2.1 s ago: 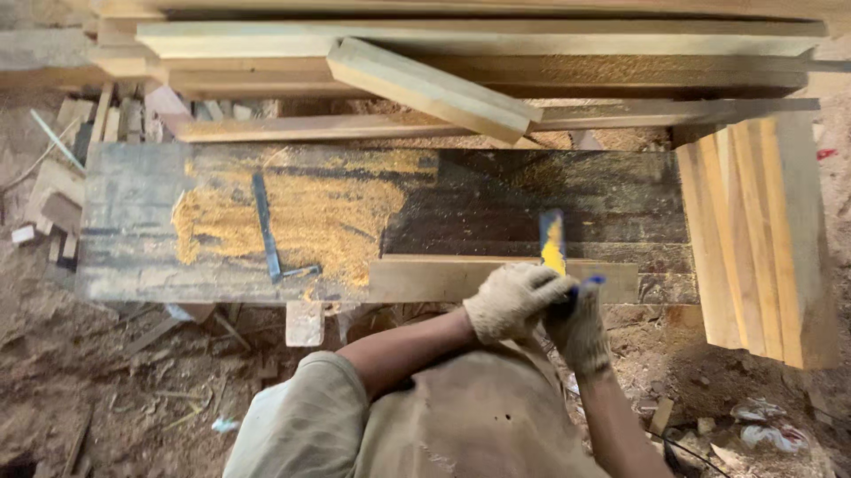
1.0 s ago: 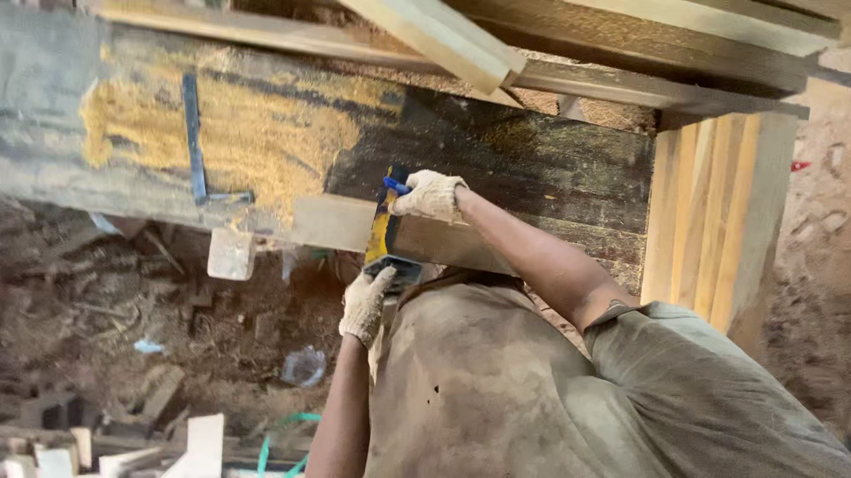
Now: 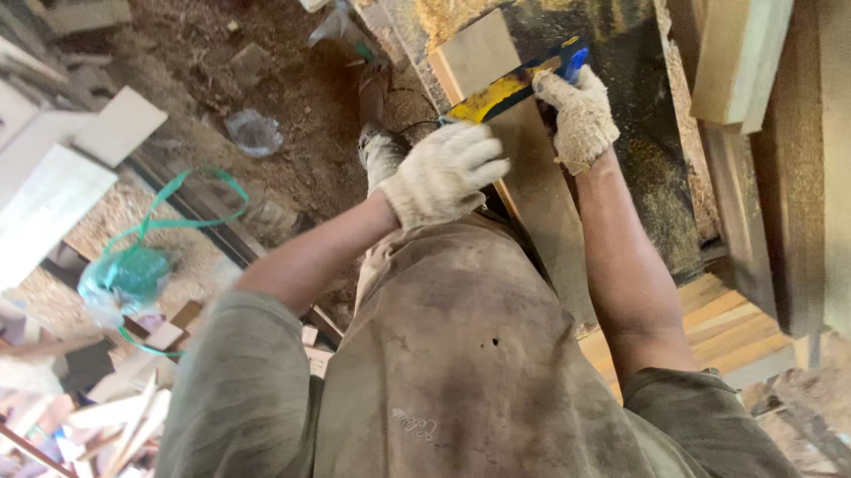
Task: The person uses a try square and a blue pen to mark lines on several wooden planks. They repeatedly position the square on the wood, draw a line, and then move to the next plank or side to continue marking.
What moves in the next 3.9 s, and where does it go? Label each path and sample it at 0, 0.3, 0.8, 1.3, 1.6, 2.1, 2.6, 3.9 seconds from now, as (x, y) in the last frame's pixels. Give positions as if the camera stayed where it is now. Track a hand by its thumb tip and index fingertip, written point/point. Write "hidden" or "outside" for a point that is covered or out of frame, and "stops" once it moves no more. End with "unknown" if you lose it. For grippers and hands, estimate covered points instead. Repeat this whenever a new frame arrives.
yellow and black try square: (489, 98) (484, 79) (489, 79) (494, 82) (494, 82) (502, 73) (448, 92) (488, 65)
blue pen: (574, 64) (570, 43) (573, 44) (580, 44) (579, 43) (623, 64) (490, 44) (625, 6)
left hand: (471, 197)/(494, 171) (497, 142)/(531, 119) (508, 139)/(542, 120) (513, 142)/(546, 119) (516, 141)/(546, 118) (506, 139)/(536, 118) (487, 158)/(531, 117) (482, 152)/(529, 120)
right hand: (539, 77)/(546, 66) (539, 54)/(544, 40) (542, 56)/(544, 44) (547, 59)/(551, 44) (545, 56)/(550, 43) (628, 22)/(613, 53) (467, 75)/(461, 67) (598, 8)/outside

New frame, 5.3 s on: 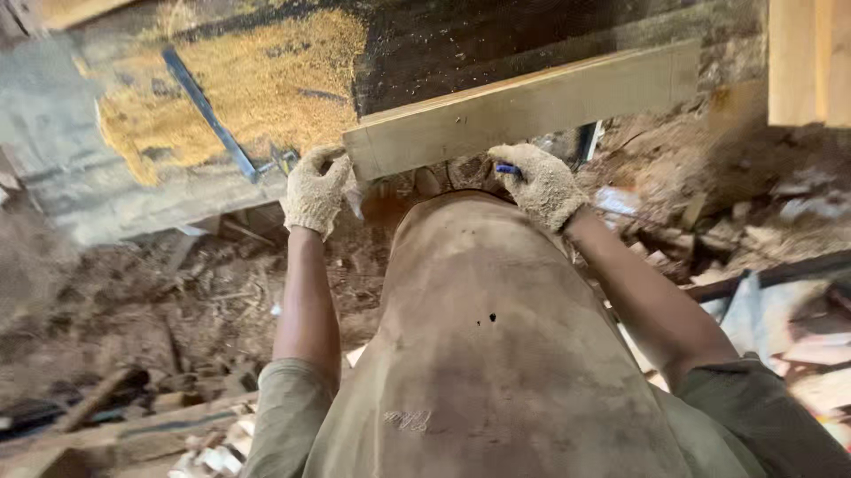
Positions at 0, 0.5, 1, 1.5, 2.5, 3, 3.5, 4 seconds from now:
yellow and black try square: (285, 162) (295, 172) (314, 130) (345, 62) (658, 58) (644, 77) (633, 78) (631, 76)
blue pen: (507, 169) (454, 129) (381, 44) (584, 105) (652, 107) (643, 121) (637, 123) (644, 123)
pale wooden plank: (525, 110) (539, 105) (286, 48) (546, 69) (502, 98) stops
left hand: (348, 156)/(342, 146) (361, 190)/(350, 166) (425, 185)/(412, 136) (451, 161)/(426, 104) (615, 144)/(624, 116) (613, 153)/(658, 93) (611, 145)/(649, 91) (607, 145)/(645, 92)
right hand: (508, 176)/(495, 152) (474, 157)/(462, 91) (381, 136)/(386, 3) (544, 111)/(537, 108) (629, 114)/(611, 112) (621, 124)/(619, 113) (619, 120)/(614, 110) (622, 121)/(615, 120)

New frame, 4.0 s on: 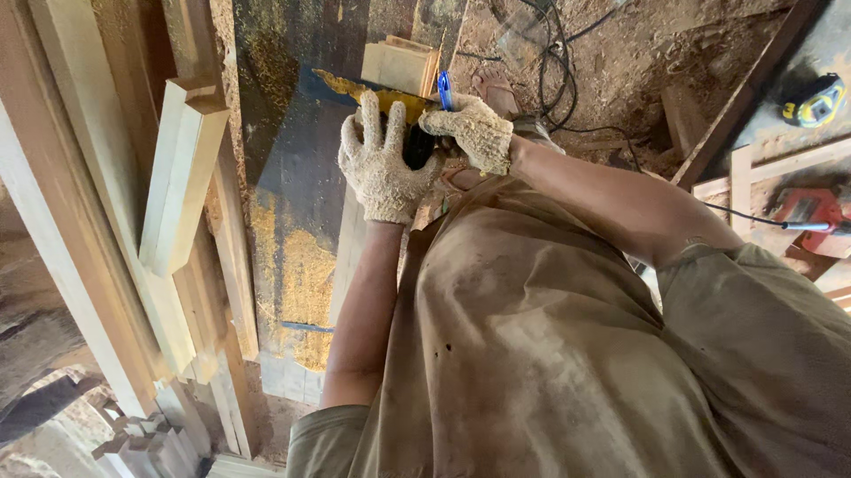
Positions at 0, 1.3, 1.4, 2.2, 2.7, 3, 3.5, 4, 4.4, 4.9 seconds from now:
yellow and black try square: (386, 101) (378, 103) (380, 104) (327, 253) (353, 306) (346, 324) (344, 319) (351, 300) stops
blue pen: (444, 90) (466, 85) (479, 86) (324, 202) (311, 264) (297, 269) (293, 252) (292, 267) (292, 261) (291, 268)
left hand: (435, 157)/(399, 106) (434, 155)/(395, 109) (434, 157)/(395, 109) (366, 269)/(337, 258) (394, 271)/(400, 255) (398, 288)/(400, 279) (400, 315)/(383, 307) (361, 255)/(333, 249) stops
right hand: (426, 121)/(425, 122) (429, 97)/(421, 100) (461, 102)/(452, 104) (331, 232)/(320, 227) (330, 272)/(328, 260) (315, 275)/(316, 270) (315, 258)/(315, 256) (312, 272)/(313, 271) (310, 265)/(311, 264) (310, 273)/(311, 270)

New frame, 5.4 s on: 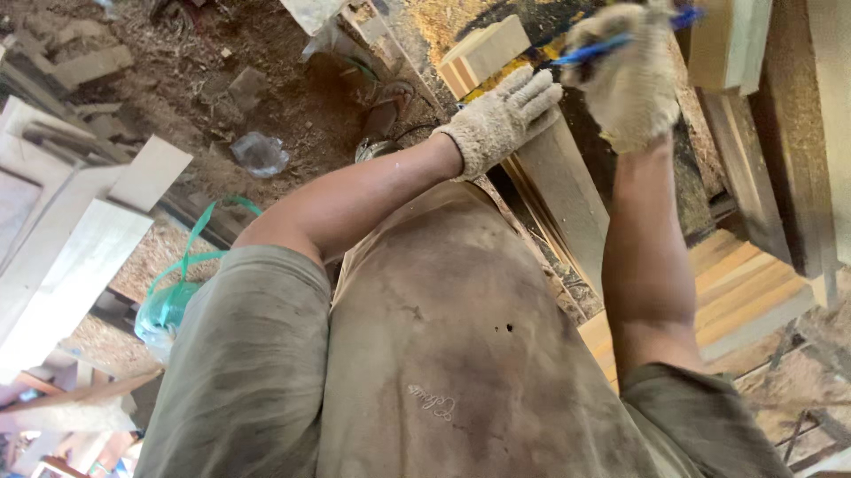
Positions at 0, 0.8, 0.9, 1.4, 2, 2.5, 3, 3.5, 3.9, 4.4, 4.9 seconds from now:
yellow and black try square: (500, 77) (501, 73) (504, 72) (542, 64) (450, 47) (355, 132) (645, 132) (606, 232) (576, 342) (568, 242) (592, 250)
blue pen: (625, 39) outside outside (603, 150) (633, 154) (603, 132) (605, 128) (583, 260) (555, 358) (549, 273) (564, 267)
pale wooden plank: (558, 166) (558, 166) (558, 166) (558, 166) (600, 161) (581, 139) (585, 128) stops
brown wooden plank: hidden hidden hidden hidden (641, 243) (641, 243) (641, 243) (641, 243) (576, 216) (583, 229) (576, 193)
left hand: (519, 131)/(552, 111) (516, 132)/(552, 109) (515, 136)/(552, 110) (507, 159)/(543, 135) (482, 67)/(479, 41) (377, 146)/(370, 116) (613, 189)/(640, 144) (546, 253)/(591, 229) (530, 214)/(595, 173) (549, 236)/(613, 203) (549, 263)/(596, 263)
right hand: (626, 31)/(600, 30) (546, 31)/(542, 23) (549, 32)/(544, 26) (579, 160)/(602, 147) (601, 191)/(640, 153) (583, 165)/(612, 133) (594, 139)/(574, 119) (572, 247)/(573, 232) (562, 339)/(558, 334) (549, 263)/(545, 252) (562, 261)/(564, 252)

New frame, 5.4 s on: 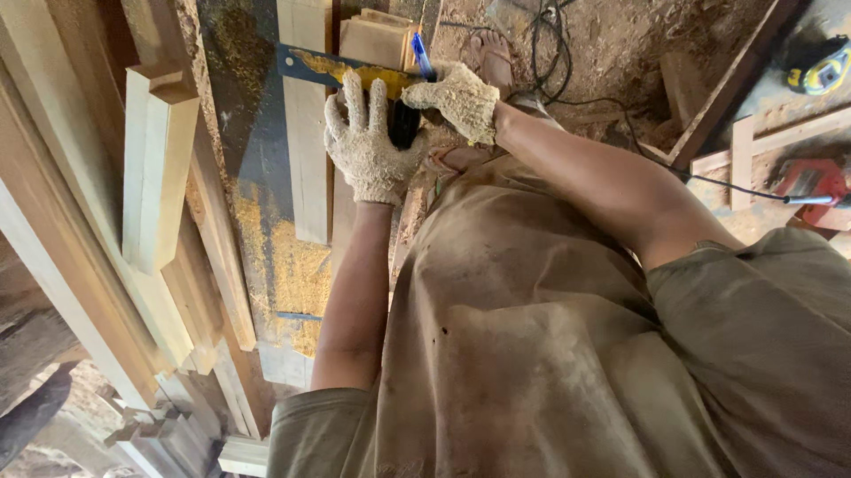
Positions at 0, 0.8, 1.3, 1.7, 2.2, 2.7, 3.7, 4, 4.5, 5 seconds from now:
yellow and black try square: (372, 78) (371, 77) (372, 77) (371, 78) (362, 76) (352, 71) (353, 220) (361, 251) (360, 243) (354, 266)
blue pen: (422, 57) (424, 56) (425, 56) (423, 57) (447, 43) (396, 47) (346, 198) (302, 224) (308, 224) (303, 250)
left hand: (420, 132)/(377, 80) (421, 129)/(377, 79) (421, 133)/(379, 79) (421, 128)/(377, 80) (418, 136)/(377, 85) (414, 132)/(375, 83) (382, 250)/(357, 235) (390, 255)/(387, 239) (401, 245)/(425, 240) (361, 248)/(333, 244)
right hand: (408, 92)/(403, 84) (409, 94)/(406, 88) (409, 92)/(405, 87) (409, 94)/(406, 88) (427, 36)/(416, 32) (372, 61)/(363, 62) (355, 221)/(352, 212) (326, 246)/(330, 231) (332, 233)/(328, 215) (324, 256)/(322, 254)

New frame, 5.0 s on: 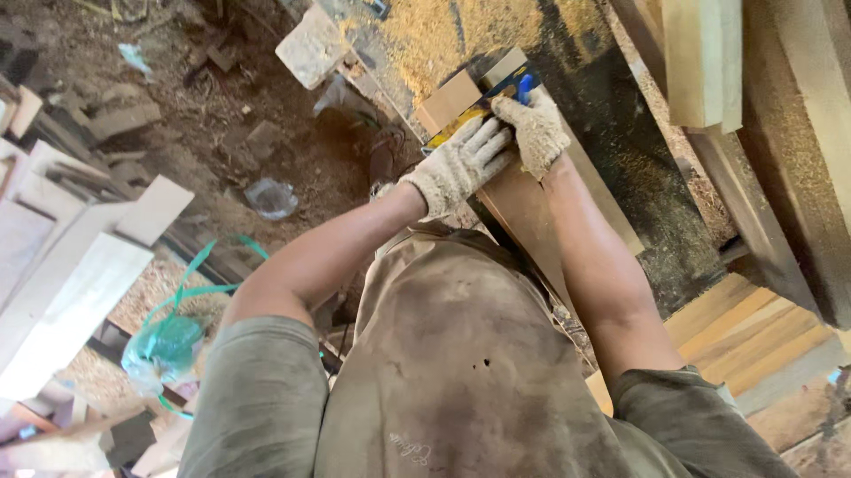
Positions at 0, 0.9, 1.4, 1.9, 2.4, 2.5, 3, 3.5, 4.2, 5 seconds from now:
yellow and black try square: (461, 122) (469, 122) (480, 119) (458, 136) (462, 121) (458, 121) (481, 103) outside (637, 95) (539, 239)
blue pen: (525, 89) (532, 89) (582, 82) (462, 95) (515, 46) (514, 43) (578, 113) (511, 161) (620, 312) (554, 252)
brown wooden plank: (521, 212) (521, 212) (521, 212) (521, 212) (521, 212) (521, 212) (521, 212) (543, 220) (605, 232) (586, 292)
left hand: (486, 170)/(512, 147) (488, 170)/(518, 147) (497, 169)/(524, 151) (489, 155)/(517, 136) (486, 170)/(511, 150) (483, 174)/(509, 150) (472, 183)/(497, 161) outside (528, 216)/(540, 207) (545, 298)/(562, 272)
right hand: (498, 101)/(498, 95) (503, 100)/(504, 87) (556, 79)/(558, 81) (442, 121)/(435, 115) (494, 80)/(486, 75) (491, 81)/(486, 76) (556, 111)/(546, 104) (489, 189)/(531, 154) (618, 291)/(613, 266) (545, 254)/(526, 240)

